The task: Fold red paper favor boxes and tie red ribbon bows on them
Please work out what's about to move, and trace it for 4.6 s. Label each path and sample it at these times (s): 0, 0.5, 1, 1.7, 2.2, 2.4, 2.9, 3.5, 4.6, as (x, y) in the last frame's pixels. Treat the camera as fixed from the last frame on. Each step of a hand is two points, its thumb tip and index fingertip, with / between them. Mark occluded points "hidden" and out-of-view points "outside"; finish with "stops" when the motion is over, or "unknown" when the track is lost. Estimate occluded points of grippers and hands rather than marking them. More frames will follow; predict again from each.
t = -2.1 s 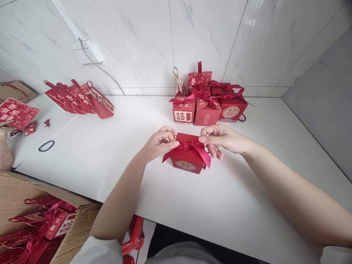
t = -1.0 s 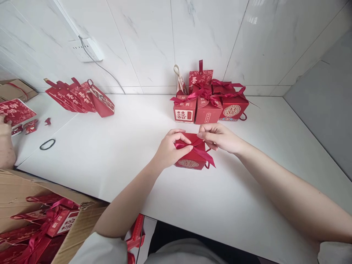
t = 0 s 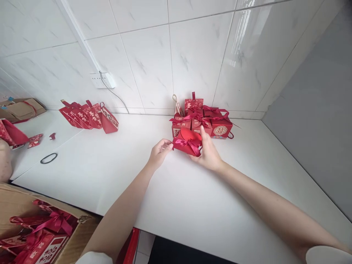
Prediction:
red favor box with round gold emblem and ribbon bow: (187, 143) (188, 143) (188, 144) (177, 148) (172, 143) (175, 144) (179, 151) (188, 142) (180, 158)
left hand: (173, 145)/(173, 145) (184, 158)/(183, 163) (175, 151)/(170, 159) (176, 146)/(164, 136) (171, 141)/(166, 138) (173, 142)/(174, 141) (177, 149)/(174, 140) (176, 144)/(173, 144) (179, 153)/(182, 152)
right hand: (189, 154)/(202, 126) (188, 154)/(206, 130) (187, 157)/(206, 130) (184, 162)/(195, 134) (184, 157)/(188, 158) (182, 159)/(188, 161) (186, 164)/(192, 135) (192, 154)/(201, 132) (188, 159)/(192, 161)

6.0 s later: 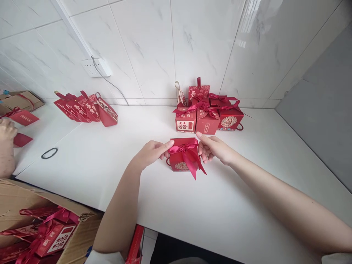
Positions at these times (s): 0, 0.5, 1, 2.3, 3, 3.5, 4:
red favor box with round gold emblem and ribbon bow: (184, 155) (184, 156) (183, 154) (190, 135) (149, 119) (191, 142) (188, 148)
left hand: (173, 143)/(166, 158) (174, 144)/(171, 150) (169, 141)/(174, 148) (175, 136)/(186, 135) (146, 129)/(146, 127) (182, 150)/(186, 145) (169, 137)/(168, 136)
right hand: (197, 133)/(202, 153) (195, 144)/(202, 153) (199, 167)/(193, 130) (193, 150)/(209, 125) (196, 146)/(195, 135) (212, 139)/(206, 145) (207, 129)/(211, 136)

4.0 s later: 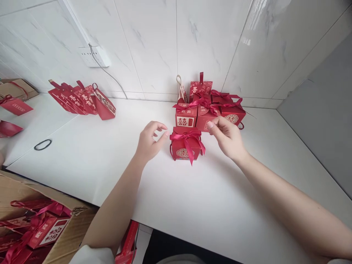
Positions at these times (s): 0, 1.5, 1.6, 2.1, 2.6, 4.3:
red favor box with round gold emblem and ribbon bow: (186, 144) (191, 153) (191, 154) (190, 153) (185, 156) (74, 131)
left hand: (168, 132)/(167, 131) (189, 155)/(199, 153) (190, 156)/(199, 155) (181, 145)/(174, 153) (173, 135)/(172, 141) (67, 137)/(90, 135)
right hand: (208, 125)/(211, 133) (203, 141)/(205, 143) (203, 140)/(205, 141) (195, 144)/(190, 144) (195, 169)/(189, 129) (178, 156)/(173, 146)

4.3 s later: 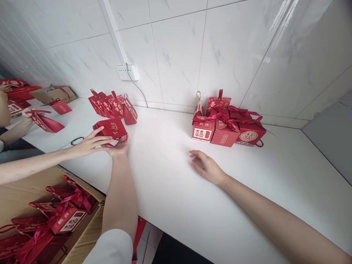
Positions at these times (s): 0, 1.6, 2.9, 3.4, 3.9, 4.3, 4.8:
red favor box with round gold emblem and ribbon bow: (112, 131) hidden (98, 143) (98, 143) (99, 145) (110, 144) (150, 141)
left hand: (102, 135)/(118, 135) (187, 147)/(190, 143) (176, 134)/(177, 127) unknown
right hand: (195, 164)/(190, 153) (197, 203)/(191, 204) (224, 147)/(228, 136) (214, 156)/(213, 146) stops

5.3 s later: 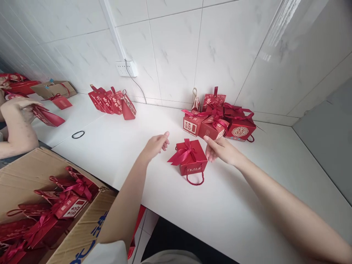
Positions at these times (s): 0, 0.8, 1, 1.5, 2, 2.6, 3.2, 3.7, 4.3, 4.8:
red favor box with round gold emblem and ribbon bow: (191, 158) (192, 154) (192, 153) (192, 151) (193, 150) (192, 145) (186, 137) (191, 145) (191, 157) (195, 157)
left hand: (169, 131)/(168, 143) (185, 140)/(177, 152) (185, 140)/(179, 148) (182, 140)/(178, 146) (182, 142)/(189, 142) (183, 149)/(178, 130) (182, 145)/(170, 126) (181, 146)/(180, 131) (182, 137)/(182, 140) (198, 147)/(197, 149)
right hand: (204, 142)/(208, 159) (205, 135)/(210, 154) (203, 140)/(208, 151) (204, 142)/(210, 151) (196, 164)/(207, 129) (195, 163)/(211, 132) (202, 151)/(199, 143) (207, 146)/(206, 152) (203, 142)/(208, 150) (203, 139)/(202, 143)

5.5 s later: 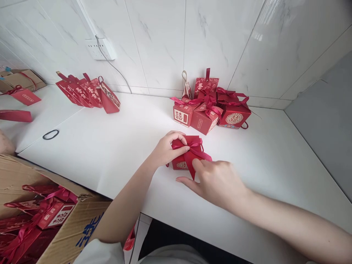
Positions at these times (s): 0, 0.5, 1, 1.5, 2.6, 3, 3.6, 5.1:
left hand: (189, 147)/(187, 145) (189, 148)/(186, 147) (189, 147)/(186, 146) (189, 147)/(186, 146) (192, 149)/(190, 146) (191, 150)/(189, 149) (190, 151)/(188, 150) (181, 147)/(171, 153)
right hand: (182, 175)/(198, 174) (190, 164)/(198, 171) (199, 163)/(199, 169) (200, 162)/(195, 169) (196, 144)/(189, 143) (199, 139)/(196, 143) (204, 156)/(213, 161) (197, 137)/(204, 144)

